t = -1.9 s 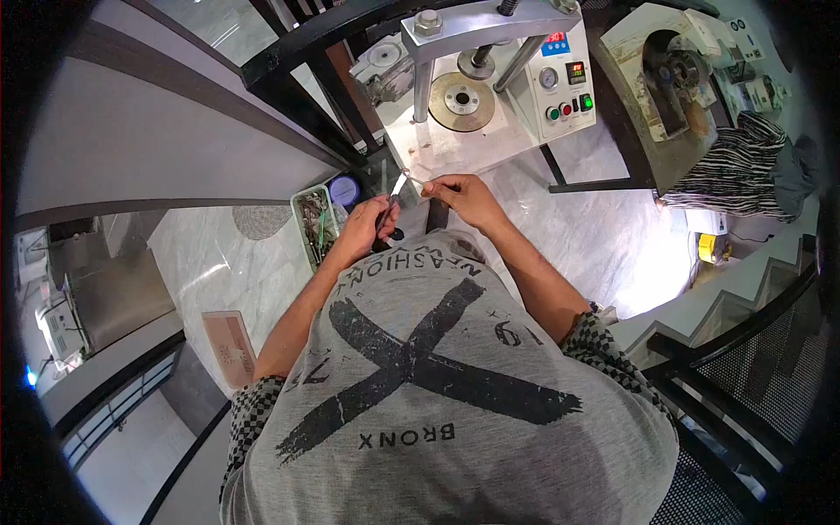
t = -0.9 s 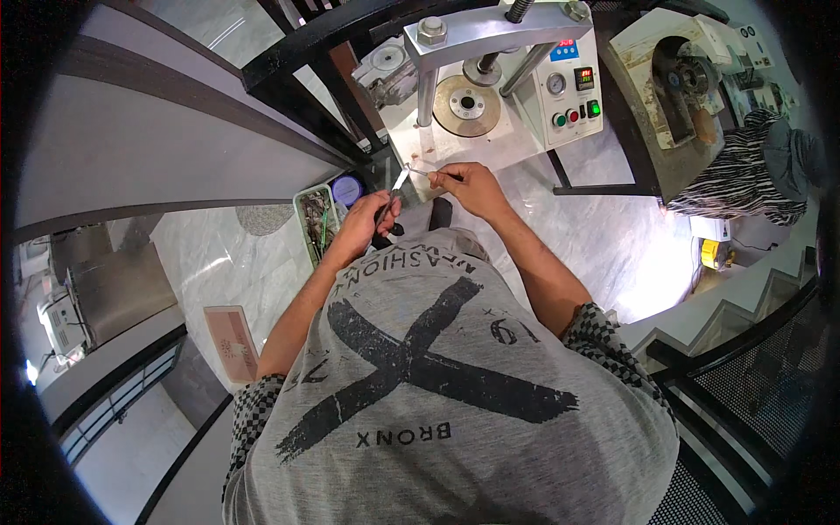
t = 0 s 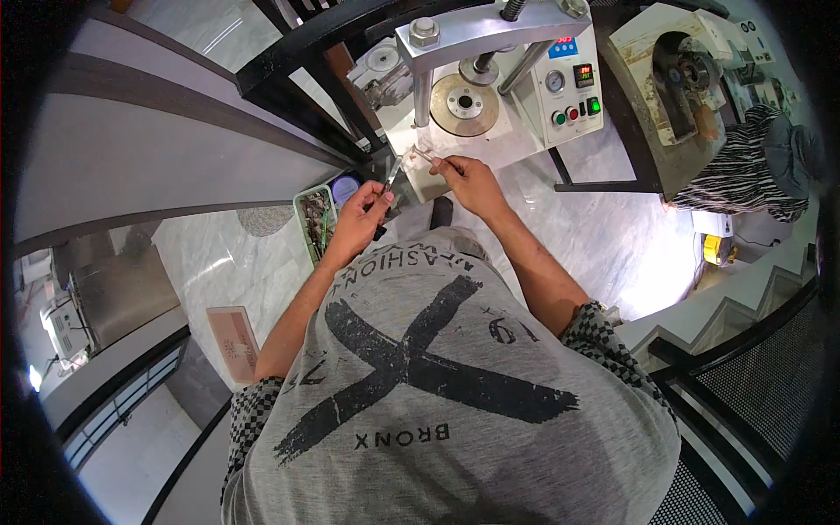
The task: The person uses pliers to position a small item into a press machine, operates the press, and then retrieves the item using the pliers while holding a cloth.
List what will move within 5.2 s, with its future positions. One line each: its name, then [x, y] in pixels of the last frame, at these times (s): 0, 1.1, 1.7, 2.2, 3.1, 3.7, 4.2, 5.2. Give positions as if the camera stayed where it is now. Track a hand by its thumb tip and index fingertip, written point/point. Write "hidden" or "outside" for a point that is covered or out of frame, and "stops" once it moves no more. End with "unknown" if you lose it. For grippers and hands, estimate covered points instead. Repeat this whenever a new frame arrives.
flat metal blade tool with dark handle: [387, 184] [387, 180] [385, 186] [385, 191] [381, 183] [381, 182] [367, 181] [336, 202]
metal tweezers: [429, 159] [436, 165] [435, 166] [432, 170] [434, 161] [421, 163] [411, 155] [392, 158]
left hand: [391, 195]/[390, 198] [389, 192]/[384, 177] [387, 199]/[375, 193] [390, 203]/[378, 201] [379, 196]/[382, 199] [379, 195]/[383, 195] [364, 203]/[361, 197] [325, 194]/[343, 222]
right hand: [436, 162]/[437, 171] [446, 168]/[438, 187] [438, 173]/[439, 177] [435, 175]/[439, 183] [443, 160]/[437, 184] [430, 170]/[426, 164] [425, 164]/[423, 154] [406, 168]/[399, 163]

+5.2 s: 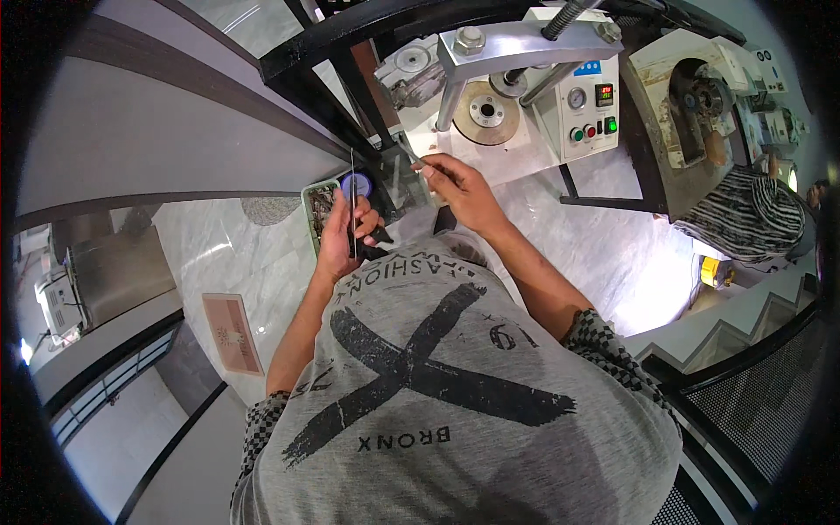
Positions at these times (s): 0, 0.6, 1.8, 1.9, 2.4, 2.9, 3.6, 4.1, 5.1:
flat metal blade tool with dark handle: [353, 199] [360, 174] hidden hidden hidden hidden hidden hidden hidden
metal tweezers: [413, 160] [380, 214] [544, 114] [538, 110] hidden hidden hidden hidden hidden
left hand: [343, 191]/[359, 220] [350, 184]/[374, 177] [310, 228]/[319, 233] [313, 235]/[321, 239] [316, 229]/[323, 233] [318, 231]/[326, 233] [328, 231]/[337, 239] [326, 239]/[340, 245] [326, 247]/[339, 254]
right hand: [427, 172]/[420, 166] [385, 200]/[381, 193] [549, 107]/[544, 109] [536, 106]/[532, 107] [501, 119]/[499, 116] [505, 116]/[506, 117] stops

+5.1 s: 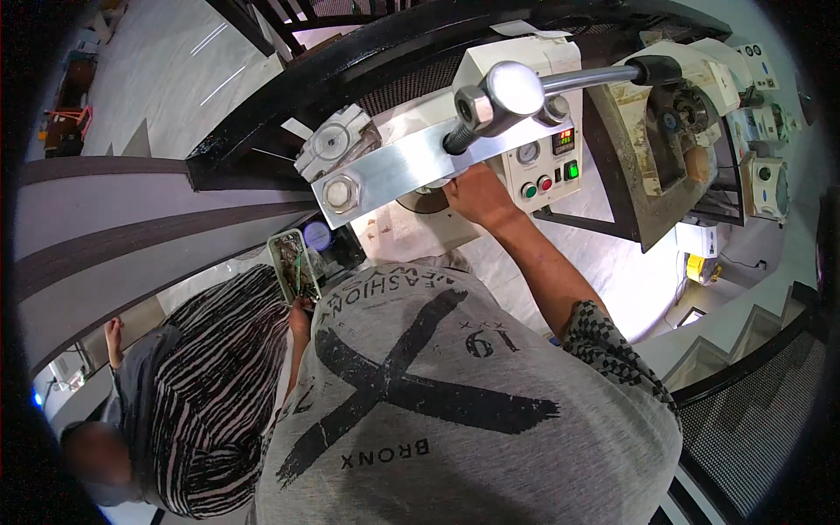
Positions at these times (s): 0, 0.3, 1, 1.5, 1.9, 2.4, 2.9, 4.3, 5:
flat metal blade tool with dark handle: hidden hidden hidden hidden hidden hidden hidden [304, 283] [300, 249]
left hand: [295, 296]/[308, 300] [293, 295]/[306, 299] [295, 291]/[307, 296] [299, 288]/[310, 299] [298, 291]/[309, 299] [297, 289]/[308, 296] [288, 283]/[301, 288] [292, 263]/[302, 268] [314, 250]/[321, 252]
right hand: [445, 180]/[451, 174] [444, 179]/[451, 174] [445, 180]/[450, 172] [444, 181]/[450, 176] [440, 181]/[446, 173] [443, 180]/[447, 171] [443, 180]/[448, 175] [444, 180]/[449, 175] [476, 174]/[477, 169]

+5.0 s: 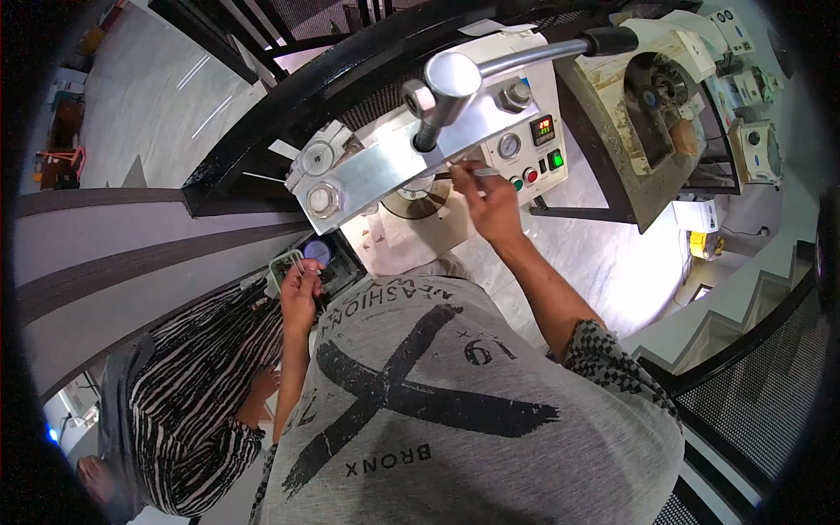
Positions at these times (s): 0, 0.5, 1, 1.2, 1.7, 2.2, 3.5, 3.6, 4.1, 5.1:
flat metal blade tool with dark handle: [298, 266] [429, 234] [428, 244] [426, 248] [366, 261] [374, 266] [346, 271] [346, 271] [349, 261] [349, 268]
metal tweezers: [472, 172] [441, 232] [439, 237] [436, 242] [421, 252] [397, 256] [384, 256] [384, 256] [381, 244] [387, 251]
left hand: [312, 266]/[319, 267] [441, 249]/[436, 232] [432, 267]/[432, 261] [427, 269]/[424, 268] [374, 277]/[384, 282] [380, 284]/[389, 302] [347, 285]/[350, 285] [346, 286]/[349, 285] [350, 283]/[348, 274] [349, 286]/[343, 275]
right hand: [459, 174]/[460, 169] [461, 249]/[449, 246] [448, 259]/[438, 249] [436, 254]/[427, 251] [426, 253]/[418, 245] [403, 262]/[399, 271] [390, 253]/[382, 272] [390, 252]/[383, 271] [399, 255]/[394, 251] [396, 252]/[385, 264]

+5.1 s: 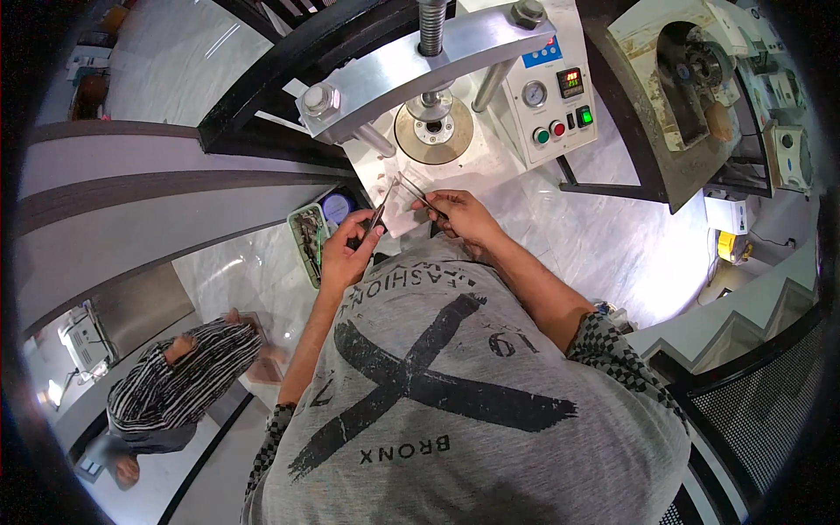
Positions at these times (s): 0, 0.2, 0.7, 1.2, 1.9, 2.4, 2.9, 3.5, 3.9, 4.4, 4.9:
flat metal blade tool with dark handle: [378, 213] [379, 212] [370, 222] [368, 206] [366, 207] [372, 205] [358, 202] [367, 205] [370, 203] [363, 203] [370, 196]
metal tweezers: [420, 196] [416, 197] [415, 200] [413, 185] [408, 179] [411, 186] [412, 193] [397, 189] stops
left hand: [375, 232]/[371, 220] [373, 229]/[370, 213] [369, 232]/[368, 209] [364, 226]/[366, 204] [359, 235]/[364, 212] [359, 234]/[366, 212] [357, 224]/[353, 212] [360, 224]/[354, 228] [362, 225]/[359, 229] [354, 221]/[360, 226] [364, 220]/[364, 222]
right hand: [429, 197]/[416, 210] [425, 198]/[413, 207] [425, 207]/[422, 209] [433, 194]/[422, 192] [429, 195]/[419, 181] [431, 197]/[421, 184] [422, 205]/[422, 203] [408, 202]/[404, 211] stops

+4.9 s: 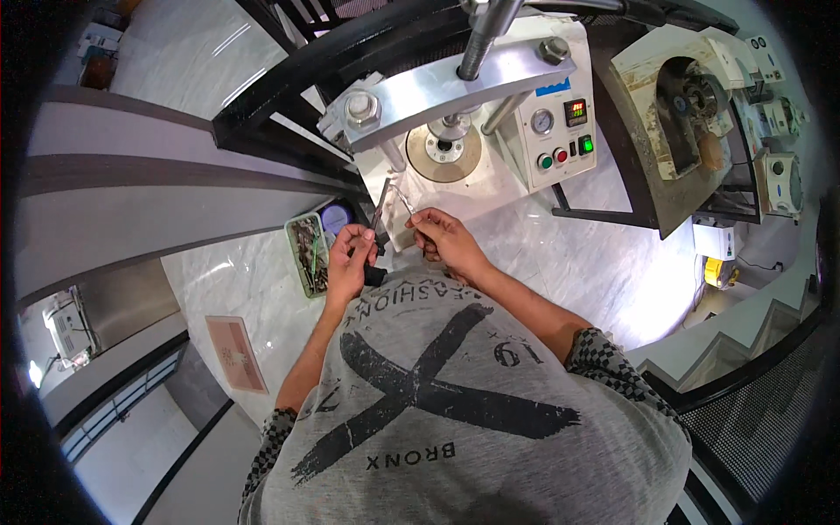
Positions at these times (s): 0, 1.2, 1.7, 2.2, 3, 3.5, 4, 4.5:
flat metal blade tool with dark handle: [378, 210] [379, 220] [370, 235] [374, 240] [377, 217] [366, 214] [373, 200] [355, 221]
metal tweezers: [406, 205] [413, 203] [410, 204] [410, 205] [430, 206] [430, 207] [370, 238] [340, 266]
left hand: [371, 233]/[370, 235] [366, 240]/[374, 248] [359, 241]/[373, 250] [365, 241]/[377, 254] [366, 237]/[372, 237] [358, 240]/[356, 232] [334, 232]/[373, 233] [329, 240]/[363, 225]
right hand: [416, 220]/[411, 226] [420, 220]/[417, 229] [422, 220]/[422, 221] [422, 216]/[423, 224] [441, 207]/[436, 228] [446, 213]/[432, 225] [368, 248]/[376, 240] [361, 273]/[345, 255]

